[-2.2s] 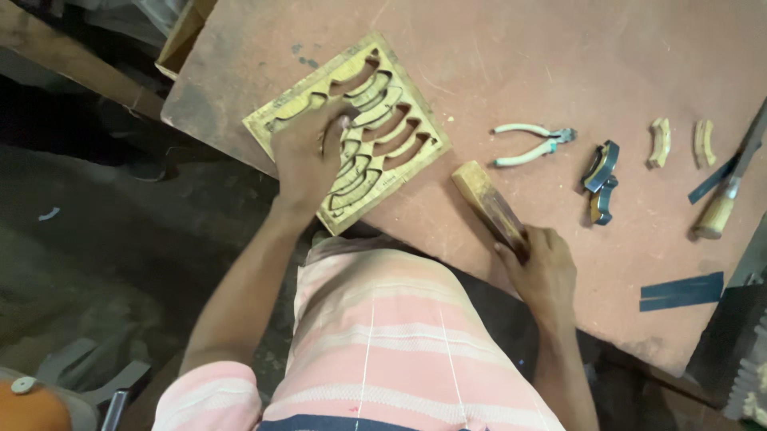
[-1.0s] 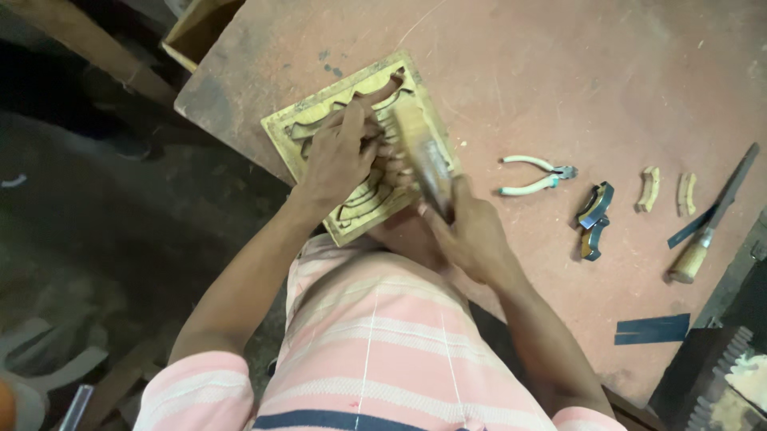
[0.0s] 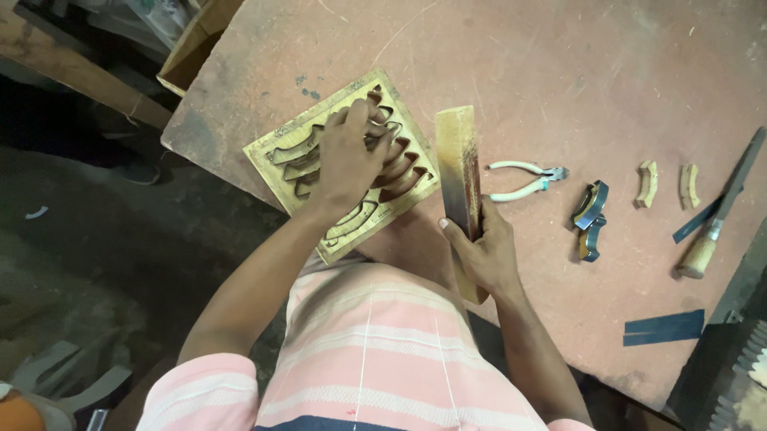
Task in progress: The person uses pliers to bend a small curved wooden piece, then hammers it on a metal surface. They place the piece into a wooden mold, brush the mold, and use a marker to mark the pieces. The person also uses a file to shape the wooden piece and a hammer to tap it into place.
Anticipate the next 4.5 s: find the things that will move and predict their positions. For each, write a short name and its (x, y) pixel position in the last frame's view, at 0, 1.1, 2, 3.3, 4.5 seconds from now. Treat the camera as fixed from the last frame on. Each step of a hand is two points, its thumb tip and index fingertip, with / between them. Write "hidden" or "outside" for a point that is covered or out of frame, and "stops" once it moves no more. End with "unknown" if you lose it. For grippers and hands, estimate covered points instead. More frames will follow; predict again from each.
long wooden block: (461, 198) (459, 188) (454, 182) (454, 181) (432, 181)
left hand: (392, 135)/(379, 119) (389, 142)/(373, 126) (395, 146)/(384, 142) (387, 134)/(378, 123) (378, 142)/(363, 126)
right hand: (444, 221)/(460, 212) (445, 215)/(460, 209) (440, 213)/(462, 201) (445, 211)/(463, 202) (426, 206)/(449, 199)

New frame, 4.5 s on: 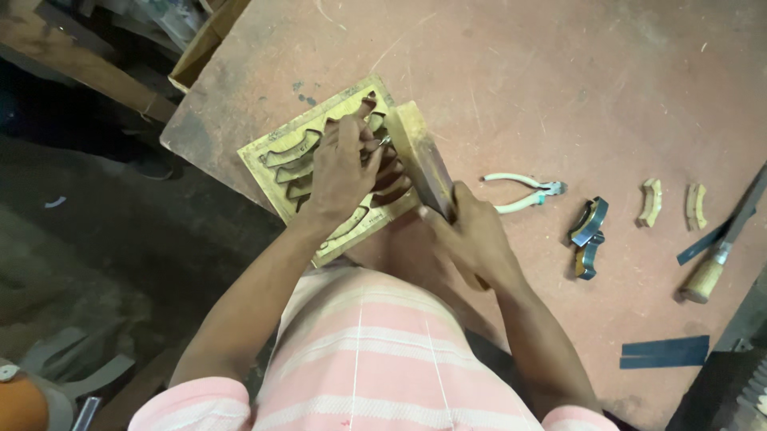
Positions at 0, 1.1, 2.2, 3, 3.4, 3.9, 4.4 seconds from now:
wooden mold board with curved slots: (338, 170) (349, 164) (354, 175) (353, 182) (368, 183) (325, 176) (341, 172)
long wooden block: (431, 186) (412, 190) (503, 228) (262, 168) (453, 110) (503, 87) (503, 87)
white-handled pliers: (531, 192) (531, 192) (531, 192) (531, 192) (531, 192) (482, 184) (536, 160)
left hand: (379, 146)/(364, 130) (351, 155)/(355, 142) (293, 217)/(282, 204) (311, 260)/(299, 229) (310, 247)/(302, 232) (313, 259)/(318, 253) (338, 265)/(343, 260)
right hand: (425, 211)/(447, 204) (409, 228)/(432, 208) (492, 222)/(503, 208) (449, 151)/(436, 123) (487, 83)/(497, 77) (485, 205)/(449, 164) (510, 147)/(514, 143)

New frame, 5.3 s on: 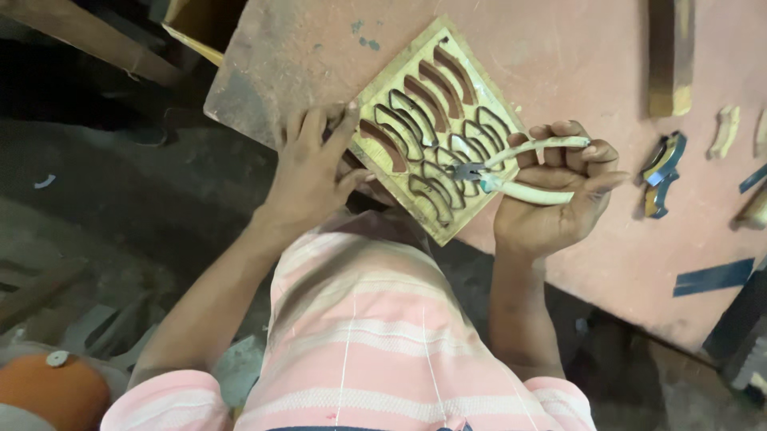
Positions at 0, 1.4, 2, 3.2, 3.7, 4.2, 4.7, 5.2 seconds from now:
wooden mold board with curved slots: (436, 132) (448, 137) (458, 141) (455, 125) (458, 131) (468, 137) (475, 140) (459, 147)
white-handled pliers: (509, 170) (491, 182) (517, 161) (500, 122) (513, 128) (541, 144) (521, 139) (595, 146)
left hand: (371, 176)/(354, 113) (402, 232)/(381, 161) (410, 232)/(383, 163) (411, 226)/(386, 160) (408, 227)/(387, 161) (408, 228)/(389, 160) (391, 230)/(368, 166) (382, 237)/(360, 178)
right hand: (623, 181)/(578, 158) (484, 209)/(498, 203) (564, 177)/(555, 149) (536, 133)/(519, 140) (569, 136)/(545, 118) (541, 137)/(526, 129) (468, 123)/(453, 102) (531, 131)/(519, 90)

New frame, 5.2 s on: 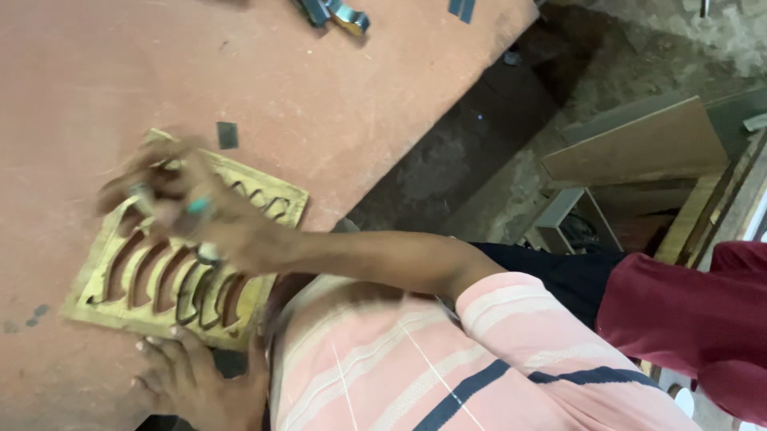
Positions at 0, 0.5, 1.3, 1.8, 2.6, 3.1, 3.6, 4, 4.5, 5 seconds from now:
wooden mold board with curved slots: (186, 239) (142, 250) (139, 249) (147, 248) (135, 270) (155, 291) (167, 276) (89, 322) (44, 317) (167, 234)
white-handled pliers: (180, 221) (241, 200) (232, 237) (217, 233) (302, 208) (375, 197) (371, 187) (350, 131) (342, 126) (367, 92)
left hand: (256, 330)/(177, 321) (194, 327)/(132, 323) (160, 302)/(128, 301) (162, 298)/(138, 294) (52, 370)/outside (290, 294)/(268, 284) (306, 283)/(288, 264) (215, 356)/(203, 322) (303, 287)/(291, 260) (311, 209)/(282, 191)
right hand: (161, 223)/(122, 181) (260, 193)/(224, 179) (178, 269)/(200, 258) (187, 250)/(155, 236) (346, 199)/(302, 155) (365, 188)/(352, 178) (338, 184)/(333, 167) (348, 187)/(353, 142) (341, 173)/(344, 150) (440, 258)/(423, 249)

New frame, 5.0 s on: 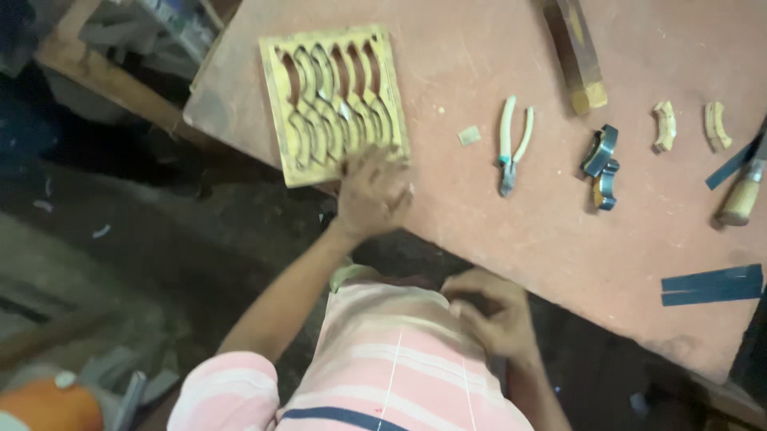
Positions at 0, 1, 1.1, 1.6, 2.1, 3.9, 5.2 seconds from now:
small curved wooden piece: (664, 126) (664, 126) (664, 126) (647, 128) outside hidden outside
file with wooden handle: (750, 182) (750, 182) (750, 182) (750, 182) (750, 182) outside outside
blue steel strip: hidden hidden hidden hidden hidden (649, 366) (681, 313)
right hand: (458, 306)/(452, 287) (705, 376)/(712, 350) (726, 383)/(728, 359) outside outside outside/(762, 256) (724, 341)/(720, 328)

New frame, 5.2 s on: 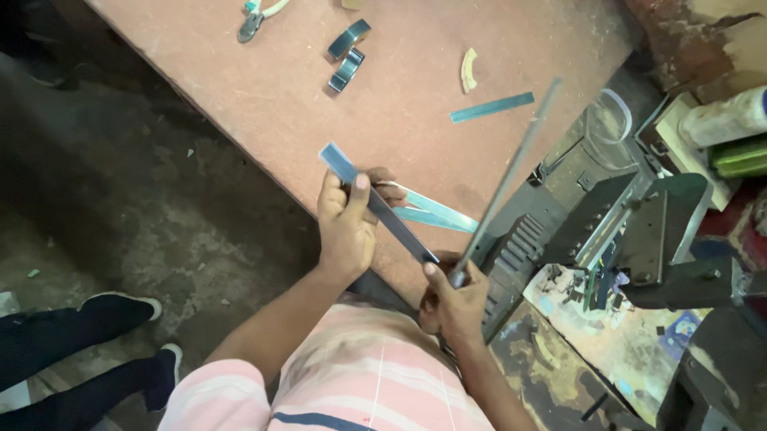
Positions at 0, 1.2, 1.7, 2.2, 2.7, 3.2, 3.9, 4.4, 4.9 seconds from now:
file with wooden handle: (491, 213) (471, 182) (487, 163) (469, 161) stops
blue steel strip: (379, 205) (410, 157) (419, 201) (434, 234) (524, 330) (554, 371) (527, 348) (530, 310) (557, 338)
short black marking stick: (596, 406) (596, 406) (596, 406) (596, 406) (596, 406) (596, 406) (596, 406) (598, 392) (606, 385)
left hand: (361, 175)/(365, 170) (401, 179)/(404, 178) (416, 208)/(411, 206) (475, 285)/(466, 262) (557, 387)/(551, 364) (567, 411)/(564, 392) (550, 350)/(548, 341) (529, 325)/(533, 302) (550, 345)/(559, 334)
right hand: (432, 265)/(437, 256) (443, 238)/(432, 254) (470, 179)/(480, 174) (484, 308)/(487, 283) (556, 386)/(549, 383) outside (582, 404)/(595, 401) (584, 400)/(591, 402) (567, 382)/(579, 380)

